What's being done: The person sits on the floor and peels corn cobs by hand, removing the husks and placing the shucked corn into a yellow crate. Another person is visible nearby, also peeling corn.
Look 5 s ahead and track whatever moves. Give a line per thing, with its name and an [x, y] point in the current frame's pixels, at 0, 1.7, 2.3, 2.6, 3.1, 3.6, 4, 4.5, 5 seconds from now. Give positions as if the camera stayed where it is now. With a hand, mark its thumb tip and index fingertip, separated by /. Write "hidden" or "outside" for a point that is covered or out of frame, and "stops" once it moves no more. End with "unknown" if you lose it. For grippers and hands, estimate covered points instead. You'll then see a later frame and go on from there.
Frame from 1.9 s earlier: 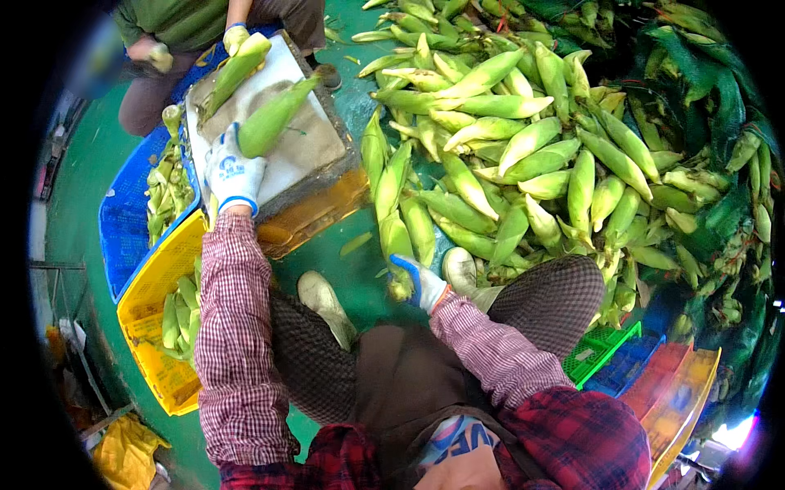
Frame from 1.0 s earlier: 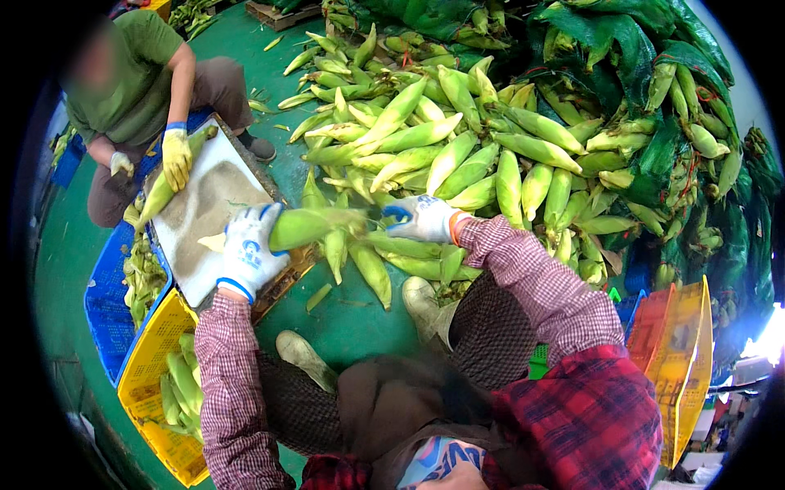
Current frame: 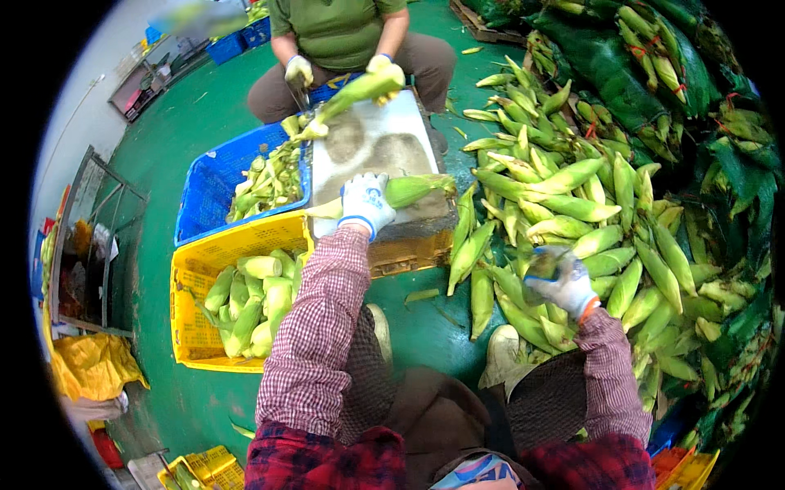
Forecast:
corn cob in green husk: [395, 192] [432, 187] [390, 146] [366, 94] [366, 94] [366, 94] [366, 94] [366, 94] hidden
corn cob in green husk: hidden [627, 282] [614, 247] [594, 211] [483, 178] [404, 185] [411, 172] [448, 158] [431, 114]
corn cob in green husk: [604, 262] [604, 262] hidden hidden hidden hidden hidden [571, 254] [539, 252]
left hand: [389, 208]/[384, 178] [400, 213]/[392, 175] [413, 178]/[399, 144] [505, 230]/[489, 169] [443, 209]/[439, 162] [402, 209]/[397, 179] [395, 199]/[396, 166] [413, 189]/[411, 154] [479, 236]/[480, 195]
right hand: [530, 281]/[541, 253] [615, 278]/[643, 274] [608, 235]/[612, 230] [552, 213]/[551, 198] [556, 238]/[566, 230] [614, 247]/[630, 248] [592, 243]/[609, 238] [574, 241]/[583, 243] [539, 261]/[554, 243]

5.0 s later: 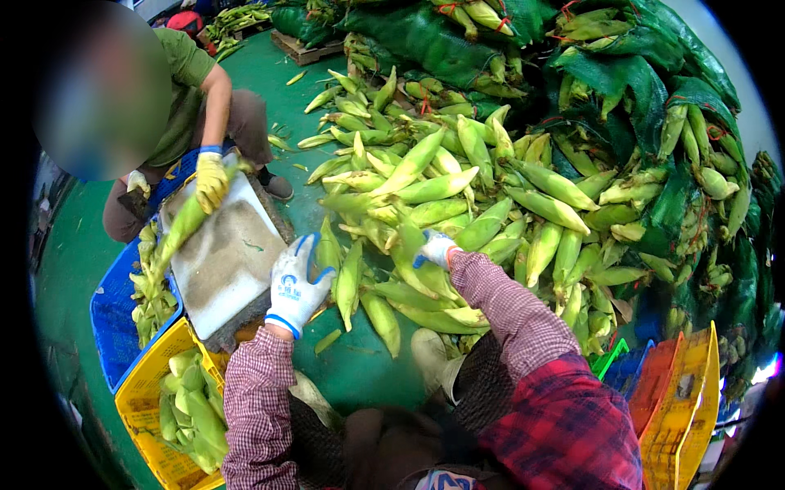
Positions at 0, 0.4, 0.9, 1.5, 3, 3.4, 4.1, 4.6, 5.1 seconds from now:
corn cob in green husk: [411, 251] [359, 241] [252, 241] [224, 225] [192, 197] hidden hidden hidden hidden
corn cob in green husk: [481, 228] [481, 228] [471, 236] [464, 240] [227, 251] [227, 251] [227, 251] hidden hidden
corn cob in green husk: hidden [495, 251] [495, 251] [495, 251] [264, 248] [260, 250] [264, 235] hidden hidden
corn cob in green husk: hidden hidden [411, 271] [411, 271] [397, 281] [354, 289] [421, 280] [667, 267] [745, 384]
left hand: [329, 275]/[312, 236] [351, 282]/[328, 235] [241, 280]/[223, 240] [233, 252]/[216, 224] [254, 287]/[232, 249] [256, 286]/[232, 250] [268, 264]/[249, 230] [411, 289]/[419, 250] [451, 305]/[463, 278]
right hand: [413, 261]/[423, 234] [385, 259]/[373, 246] [494, 212]/[512, 214] [481, 208]/[493, 216] [391, 293]/[391, 301] [373, 349]/[376, 342] [429, 347]/[421, 317] [598, 339]/[618, 312] [700, 412]/[713, 387]

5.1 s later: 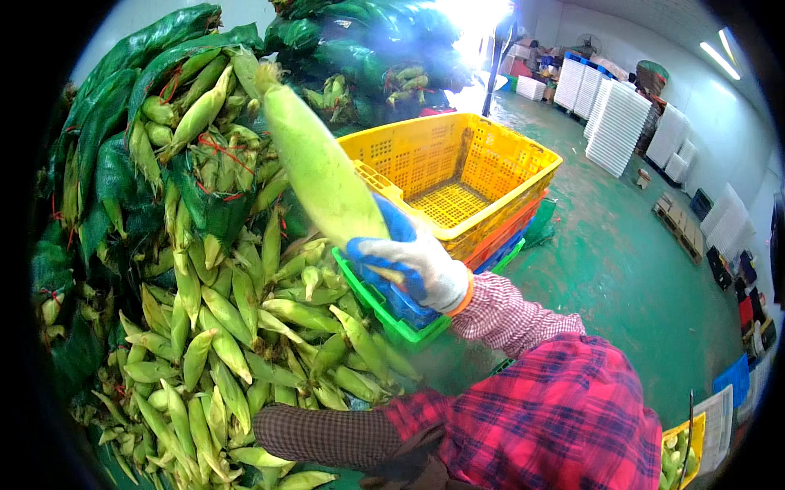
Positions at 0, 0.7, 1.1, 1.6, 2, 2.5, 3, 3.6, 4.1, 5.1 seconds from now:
corn cob in green husk: [321, 169] [515, 33] [615, 85] [585, 215] [508, 237] stops
corn cob in green husk: [224, 349] [224, 349] [224, 349] [224, 349] [224, 349] [224, 349] [232, 368] outside hidden hidden
corn cob in green husk: hidden hidden hidden hidden hidden [229, 398] [229, 398] [229, 398] [230, 444] outside
left hand: [260, 459]/[236, 445] [253, 468]/[238, 459] [244, 469]/[234, 461] outside outside outside outside outside unknown
right hand: [360, 248]/[349, 201] [511, 49]/[524, 43] [595, 118]/[623, 108] [566, 216]/[581, 221] [448, 344]/[444, 335] [247, 400]/[242, 389] [252, 385]/[245, 377] outside/[228, 476] [233, 417]/[218, 410] [263, 418]/[252, 402]

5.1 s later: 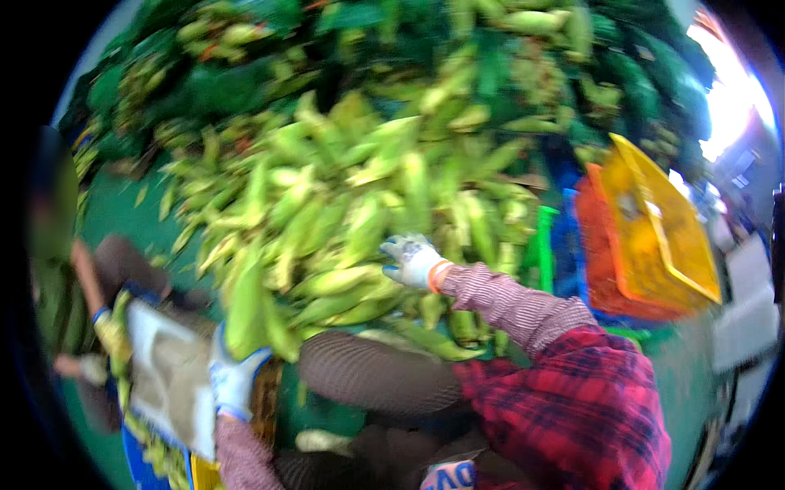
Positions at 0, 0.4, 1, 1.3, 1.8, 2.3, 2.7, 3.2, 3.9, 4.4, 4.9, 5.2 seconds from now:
corn cob in green husk: [245, 303] [242, 315] [262, 303] [262, 298] [280, 267] [301, 235] [325, 228] [356, 217] [623, 259] [623, 259] hidden hidden
corn cob in green husk: hidden [476, 228] [476, 228] [476, 228] [476, 228] [476, 228] [476, 228] [476, 228] [479, 221] [481, 215] [454, 199] [345, 258]
stack of colored plastic crates: [626, 245] [629, 247] [643, 294] [658, 299] [664, 295] [663, 305] [671, 338] [666, 389] [665, 383] [680, 365] stops
left hand: [264, 355]/[228, 324] [252, 363]/[222, 333] [269, 337]/[247, 326] [270, 331]/[249, 322] [305, 285]/[288, 275] [292, 281]/[293, 265] [333, 269]/[321, 253] [349, 255]/[327, 235] [561, 220]/[556, 186] [248, 276]/[236, 260] [254, 337]/[238, 315] [303, 319]/[286, 269]
right hand: [386, 268]/[387, 249] [516, 253]/[511, 238] [575, 343]/[569, 319] [601, 386]/[604, 381] [647, 241]/[649, 232] [689, 244]/[696, 247] [700, 371]/[713, 364] [701, 377]/[710, 382] [704, 369]/[719, 362] [483, 242]/[488, 233] [462, 219]/[454, 218] [414, 267]/[402, 276]

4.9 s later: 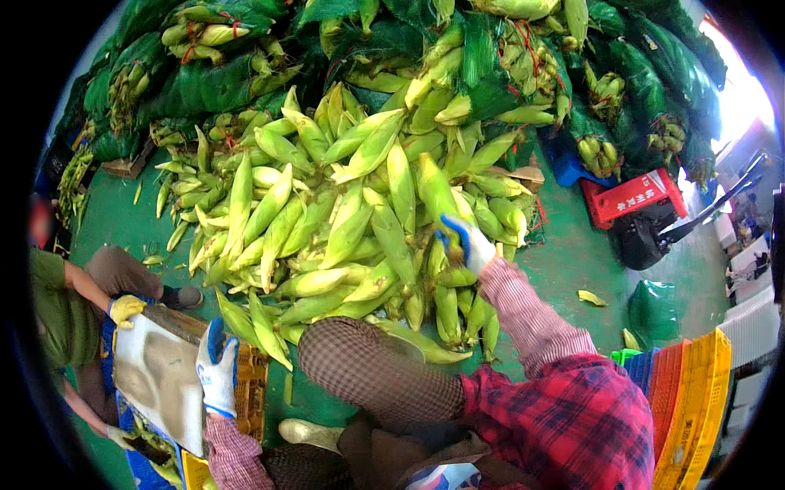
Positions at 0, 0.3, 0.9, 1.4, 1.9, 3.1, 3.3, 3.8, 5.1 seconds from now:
corn cob in green husk: [437, 198] [307, 270] [156, 328] [102, 325] [102, 325] [102, 325] [102, 325] hidden hidden
corn cob in green husk: [401, 187] [401, 187] [404, 183] [397, 202] [216, 313] [160, 350] [141, 356] [141, 356] hidden
corn cob in green husk: hidden hidden [344, 237] [344, 237] [344, 237] [295, 258] [232, 279] [164, 330] [118, 348]
corn cob in green husk: hidden hidden hidden hidden hidden hidden hidden [307, 283] [165, 315]
left hand: [231, 342]/[217, 319] [272, 327]/[251, 281] [170, 362]/[146, 335] [189, 336]/[162, 304] [228, 335]/[210, 293] [169, 365]/[142, 348] [198, 335]/[167, 320] [193, 361]/[163, 344] [177, 329]/[187, 314]
right hand: [446, 220]/[439, 218] [385, 276]/[375, 284] [403, 215]/[423, 212] [414, 262]/[406, 243] [252, 328]/[236, 288] [304, 253]/[302, 254] [257, 298]/[244, 269] [295, 266]/[305, 252] [216, 331]/[208, 296]

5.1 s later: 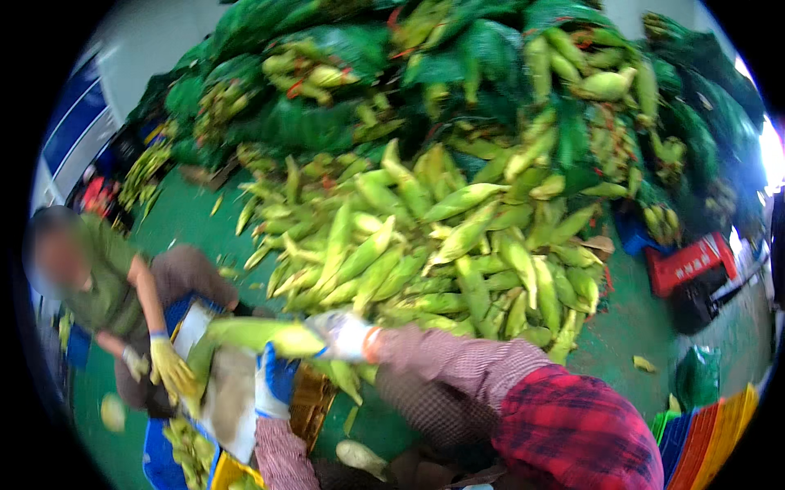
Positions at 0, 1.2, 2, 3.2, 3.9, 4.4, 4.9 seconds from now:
corn cob in green husk: [264, 336] [243, 361] [234, 346] stops
corn cob in green husk: [472, 288] [473, 290] [342, 339] [264, 370] [270, 355] [263, 364] [257, 373]
corn cob in green husk: hidden hidden hidden [446, 276] [459, 319] stops
left hand: [264, 348]/[275, 336] [244, 393]/[220, 369] [331, 369]/[322, 325] [261, 402]/[237, 372] [261, 384]/[245, 374] [266, 376]/[247, 359] [257, 392]/[232, 373]
right hand: [312, 359]/[306, 326] [473, 325]/[494, 312] [375, 358]/[357, 319] [460, 307]/[466, 311] [453, 343]/[455, 354] [447, 336]/[444, 348] [486, 338]/[488, 346]

